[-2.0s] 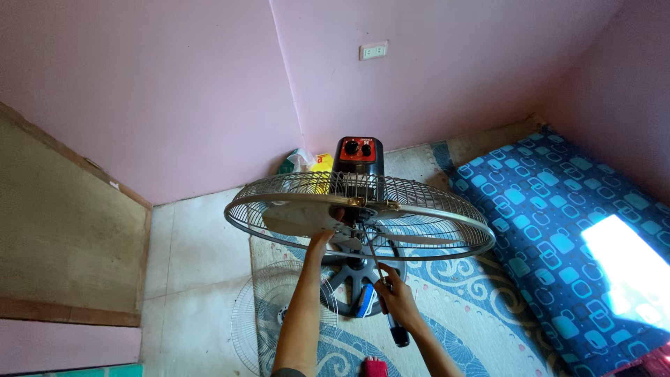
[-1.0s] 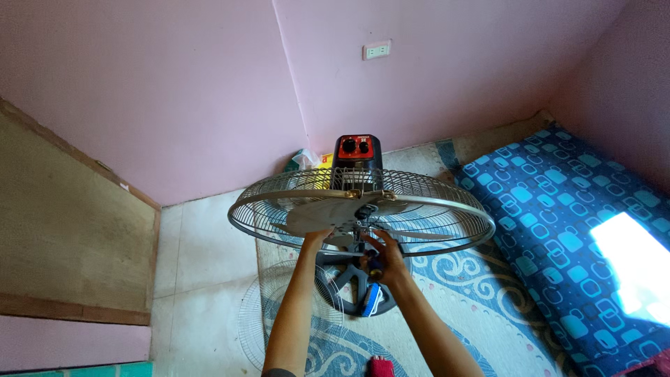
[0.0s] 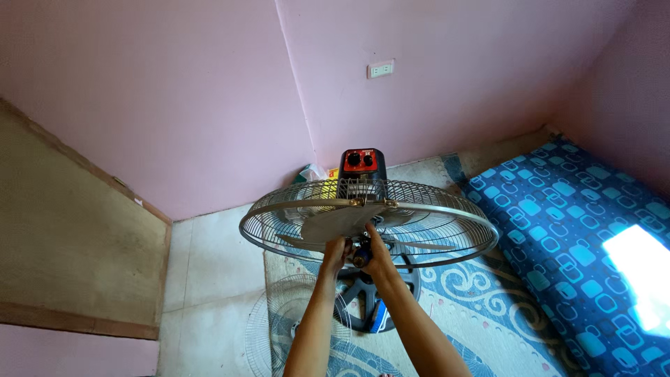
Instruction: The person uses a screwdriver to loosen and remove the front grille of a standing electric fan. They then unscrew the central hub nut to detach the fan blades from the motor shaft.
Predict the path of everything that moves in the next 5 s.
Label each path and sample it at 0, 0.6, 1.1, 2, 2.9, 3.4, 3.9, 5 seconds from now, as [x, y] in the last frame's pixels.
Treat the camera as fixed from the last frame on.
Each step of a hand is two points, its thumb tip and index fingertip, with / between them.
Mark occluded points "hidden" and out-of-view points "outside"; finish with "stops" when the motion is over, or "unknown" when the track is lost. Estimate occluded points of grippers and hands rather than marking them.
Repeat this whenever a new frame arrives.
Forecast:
black standing fan with wire guard: [363, 205] [363, 205] [363, 205] [363, 205] [363, 209] [359, 209] [360, 209] [347, 203]
left hand: [348, 230]/[350, 232] [347, 228]/[352, 231] [348, 229]/[352, 233] [346, 226]/[352, 226] [340, 220]/[352, 223] [346, 223]/[350, 216] [350, 225]/[357, 224] [346, 225]/[354, 224]
right hand: [367, 221]/[358, 230] [367, 219]/[354, 228] [369, 220]/[357, 226] [367, 219]/[358, 228] [367, 230]/[365, 232] [363, 233]/[361, 232] [366, 232]/[368, 228] [356, 231]/[354, 230]

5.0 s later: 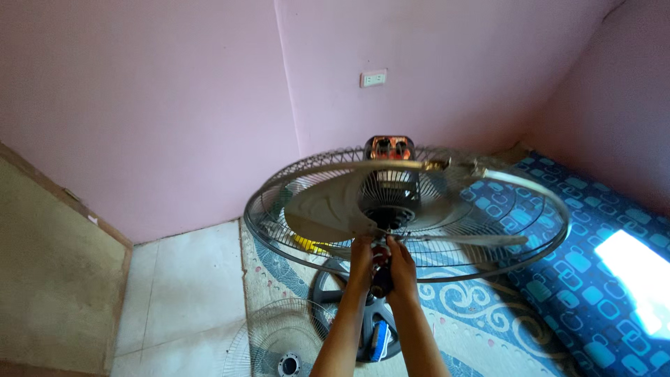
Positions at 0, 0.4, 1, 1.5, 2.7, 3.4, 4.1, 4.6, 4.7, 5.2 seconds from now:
black-handled screwdriver: [383, 274] [380, 278] [387, 275] [391, 275] [414, 294] [416, 310] [413, 310] [401, 289] stops
black standing fan with wire guard: [389, 204] [388, 213] [389, 209] [378, 202] [390, 207] [397, 221] [412, 210] [411, 214] stops
gray three-blade fan propeller: [381, 236] [381, 241] [384, 237] [378, 225] [390, 233] [393, 254] [407, 246] [405, 249] stops
left hand: [369, 233]/[377, 232] [369, 239]/[373, 237] [373, 239]/[375, 231] [373, 234]/[378, 227] [388, 245]/[392, 240] [376, 242]/[380, 242] [410, 234]/[400, 233] [409, 239]/[397, 231] [408, 240]/[396, 233] [415, 246]/[397, 234]
right hand: [391, 239]/[385, 239] [385, 248]/[384, 244] [374, 270]/[395, 247] [377, 268]/[402, 245] [409, 286]/[431, 268] [426, 271]/[432, 260] [430, 266]/[477, 261] [411, 230]/[412, 249] [411, 228]/[413, 246] [411, 233]/[418, 241]

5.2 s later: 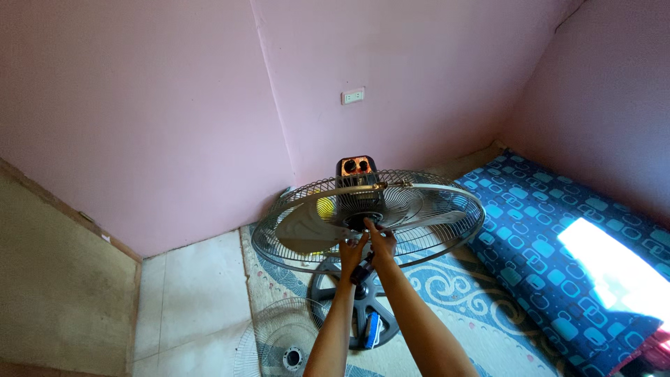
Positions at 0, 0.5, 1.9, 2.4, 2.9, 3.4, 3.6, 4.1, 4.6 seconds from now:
left hand: [369, 229]/[357, 223] [369, 237]/[356, 232] [364, 225]/[351, 216] [363, 227]/[355, 220] [354, 223]/[347, 220] stops
right hand: [366, 220]/[374, 227] [367, 236]/[369, 240] [361, 220]/[365, 224] [362, 220]/[373, 224] [361, 220]/[370, 227] [361, 221]/[370, 230] [362, 220]/[371, 230] [361, 221]/[369, 232] [361, 220]/[372, 226]

